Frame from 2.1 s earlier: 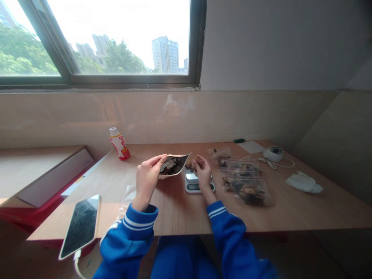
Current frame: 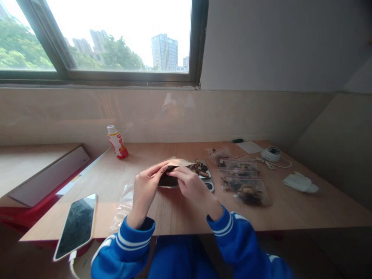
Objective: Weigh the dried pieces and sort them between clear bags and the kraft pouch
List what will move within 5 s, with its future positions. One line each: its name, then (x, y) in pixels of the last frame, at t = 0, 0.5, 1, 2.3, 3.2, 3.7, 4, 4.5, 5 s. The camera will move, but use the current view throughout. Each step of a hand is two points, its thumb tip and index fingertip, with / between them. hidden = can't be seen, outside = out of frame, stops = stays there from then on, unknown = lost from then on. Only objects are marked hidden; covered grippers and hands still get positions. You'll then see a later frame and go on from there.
kraft paper pouch: (173, 168) (162, 177) (160, 174) (164, 157) stops
clear zip bag: (124, 206) (124, 206) (124, 206) (124, 206) (178, 226) (186, 224) (176, 216) (186, 192) (187, 195)
left hand: (166, 167)/(168, 164) (168, 197)/(170, 185) (163, 186)/(164, 177) (164, 169)/(166, 166) (174, 206)/(174, 203) (168, 204)/(169, 200) (162, 201)/(162, 204) (169, 181)/(172, 183) (172, 182)/(174, 184)

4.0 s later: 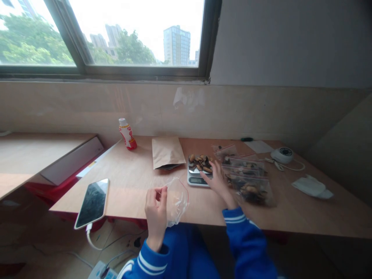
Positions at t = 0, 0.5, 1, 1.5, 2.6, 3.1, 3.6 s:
clear zip bag: (176, 201) (186, 183) (188, 184) (186, 193) (175, 189) (183, 184) (178, 186)
portion of dried brown pieces: (199, 163) (198, 162) (201, 159) (185, 178) (172, 186) (180, 181) (176, 184)
left hand: (165, 189)/(165, 193) (172, 172)/(175, 174) (175, 173)/(177, 176) (171, 179)/(174, 177) (159, 181)/(163, 187) (168, 172)/(171, 177) (162, 177)/(165, 181)
right hand: (201, 172)/(209, 163) (201, 166)/(201, 161) (204, 156)/(203, 153) (180, 183)/(178, 174) (196, 156)/(196, 156) (186, 162)/(184, 158) (198, 162)/(198, 156)

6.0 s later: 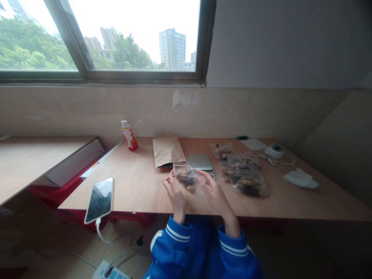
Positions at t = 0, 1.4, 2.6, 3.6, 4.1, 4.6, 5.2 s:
clear zip bag: (186, 178) (194, 188) (196, 184) (196, 186) (197, 186) (197, 187) (196, 190)
portion of dried brown pieces: (186, 181) (193, 192) (195, 188) (195, 189) (195, 189) (196, 192) (195, 192)
right hand: (199, 178)/(196, 171) (214, 174)/(213, 175) (218, 177)/(215, 176) (214, 177)/(213, 175) (217, 178)/(217, 178) (209, 180)/(207, 177) (210, 180)/(209, 180)

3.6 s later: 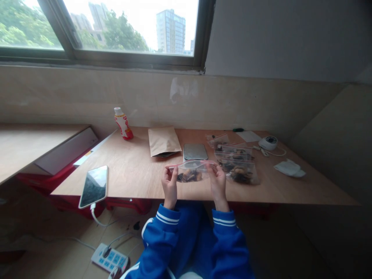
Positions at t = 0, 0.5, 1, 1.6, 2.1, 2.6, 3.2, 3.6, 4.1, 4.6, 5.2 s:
clear zip bag: (190, 173) (191, 173) (191, 174) (190, 176) (189, 178) (189, 178) (189, 180) stops
portion of dried brown pieces: (189, 176) (189, 176) (190, 178) (189, 179) (189, 181) (189, 180) (189, 182) stops
left hand: (175, 167)/(176, 169) (176, 167)/(177, 169) (182, 169)/(179, 167) (180, 169)/(179, 170) (184, 171)/(184, 171) (184, 171)/(184, 171) (184, 172)/(184, 171) (184, 173)/(184, 172) (184, 173)/(184, 171) (187, 176)/(187, 171) (187, 174)/(187, 174)
right hand: (208, 164)/(207, 163) (211, 165)/(211, 166) (203, 167)/(201, 165) (204, 167)/(203, 167) (201, 169)/(197, 167) (198, 170)/(198, 170) (197, 174)/(194, 170) (197, 173)/(195, 171) (196, 172)/(195, 171) (198, 172)/(196, 172) (194, 176)/(191, 170)

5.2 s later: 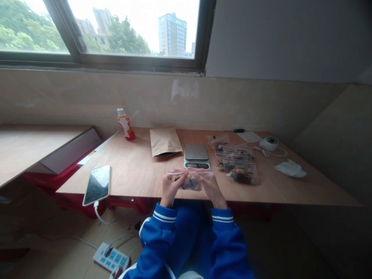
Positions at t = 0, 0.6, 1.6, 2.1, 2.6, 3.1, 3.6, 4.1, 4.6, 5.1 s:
kraft paper pouch: (166, 143) (166, 143) (166, 143) (166, 143) (166, 143) (166, 143) (167, 138) (162, 153) (165, 149) (165, 149)
clear zip bag: (191, 180) (191, 179) (189, 179) (225, 171) (232, 174) (232, 172) (233, 173) (232, 174) (233, 174) (215, 163)
portion of dried brown pieces: (191, 183) (191, 182) (189, 183) (221, 176) (225, 176) (224, 174) (224, 175) (224, 176) (224, 176) (214, 166)
left hand: (188, 173)/(188, 173) (188, 172)/(188, 171) (177, 165)/(183, 175) (167, 165)/(180, 168) (163, 165)/(174, 169) (162, 163)/(160, 155) (160, 139)/(162, 137) (145, 121)/(146, 119) (156, 127)/(152, 121) (191, 171)/(196, 171)
right hand: (194, 174)/(192, 169) (194, 171)/(191, 169) (203, 165)/(192, 172) (241, 161)/(234, 164) (233, 167)/(234, 162) (230, 167)/(229, 163) (230, 167)/(229, 163) (230, 168)/(229, 164) (231, 168)/(230, 166) (216, 158)/(214, 160)

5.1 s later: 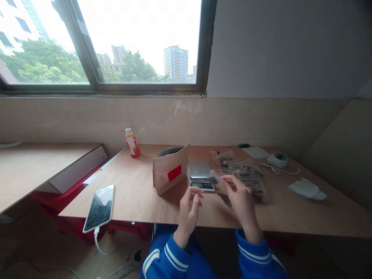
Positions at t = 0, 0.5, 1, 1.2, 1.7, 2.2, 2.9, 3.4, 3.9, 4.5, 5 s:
clear zip bag: (221, 184) (183, 189) (184, 192) (192, 193) (199, 188) (186, 187) (184, 186) (180, 185) (183, 186) (182, 187) (183, 183)
portion of dried brown pieces: (221, 188) (210, 193) (199, 198) (194, 201) (199, 195) (186, 195) (187, 194) hidden hidden hidden hidden
pinch of dried brown slices: hidden hidden hidden hidden hidden hidden hidden (185, 175) (188, 152) (171, 147) (169, 147)
left hand: (197, 194)/(202, 194) (189, 189)/(192, 192) (191, 191)/(193, 200) (190, 193)/(192, 204) (187, 194)/(191, 189) (177, 194)/(185, 185) (183, 194)/(185, 186) (179, 192)/(182, 184) (181, 195)/(183, 187) (180, 192)/(182, 186) (178, 191)/(178, 183)
right hand: (223, 179)/(221, 181) (190, 191)/(187, 192) (191, 191)/(190, 196) (206, 182)/(205, 184) (216, 176)/(214, 175) (197, 183)/(194, 181) (184, 192)/(184, 186) (187, 175)/(186, 173) (192, 149)/(193, 146) (170, 144)/(168, 142) (171, 149)/(167, 148)

